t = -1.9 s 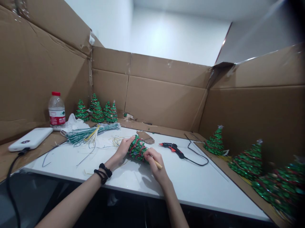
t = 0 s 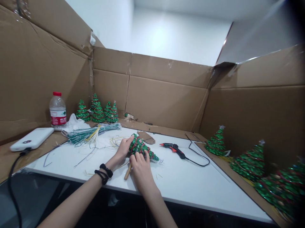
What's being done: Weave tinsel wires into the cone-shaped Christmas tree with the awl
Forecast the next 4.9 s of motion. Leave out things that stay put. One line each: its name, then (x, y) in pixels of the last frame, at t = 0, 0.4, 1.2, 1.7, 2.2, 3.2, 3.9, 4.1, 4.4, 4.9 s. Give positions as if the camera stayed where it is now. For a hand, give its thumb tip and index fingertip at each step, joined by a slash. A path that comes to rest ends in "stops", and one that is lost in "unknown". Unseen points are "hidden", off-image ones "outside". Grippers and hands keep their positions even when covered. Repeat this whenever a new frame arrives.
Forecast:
thin pale tinsel wire: hidden (137, 154) (143, 152) (142, 151) (143, 152) (146, 147) (145, 153) stops
left hand: (135, 135)/(131, 145) (134, 135)/(130, 145) (135, 136)/(132, 145) (135, 135)/(130, 145) (136, 137)/(131, 146) (136, 138)/(132, 147) (139, 139)/(131, 148) stops
right hand: (135, 164)/(131, 163) (136, 158)/(134, 161) (147, 157)/(143, 155) (147, 156)/(142, 156) (146, 156)/(142, 156) (148, 152)/(144, 151) (149, 157)/(144, 157) (150, 157)/(145, 158) stops

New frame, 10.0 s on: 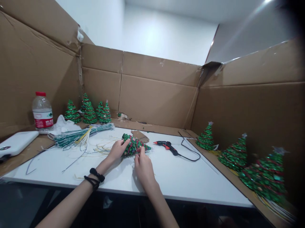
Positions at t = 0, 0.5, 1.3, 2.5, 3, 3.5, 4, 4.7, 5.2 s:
right hand: (138, 155)/(136, 151) (139, 155)/(136, 154) (142, 153)/(139, 155) (141, 156)/(139, 155) (142, 154)/(139, 156) (141, 155)/(140, 156) (141, 155)/(138, 159) (140, 155)/(139, 154) (141, 155)/(138, 155)

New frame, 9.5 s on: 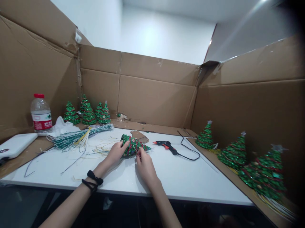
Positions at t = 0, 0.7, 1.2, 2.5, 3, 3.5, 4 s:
right hand: (139, 156)/(136, 156) (136, 155)/(135, 152) (136, 155)/(134, 153) (138, 153)/(136, 155) (138, 155)/(135, 149) stops

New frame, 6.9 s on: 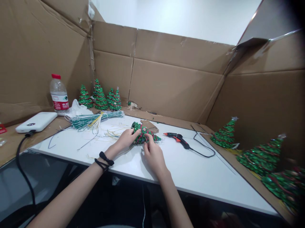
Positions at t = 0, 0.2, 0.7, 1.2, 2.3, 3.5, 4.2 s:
left hand: (141, 130)/(137, 138) (141, 130)/(137, 138) (141, 130)/(135, 138) (141, 132)/(138, 138) (141, 129)/(140, 134) (140, 128)/(144, 133) (139, 128)/(136, 137)
right hand: (147, 144)/(144, 136) (147, 144)/(144, 136) (145, 144)/(145, 136) (147, 144)/(145, 136) (151, 141)/(147, 139) (148, 144)/(144, 142) (148, 144)/(145, 141)

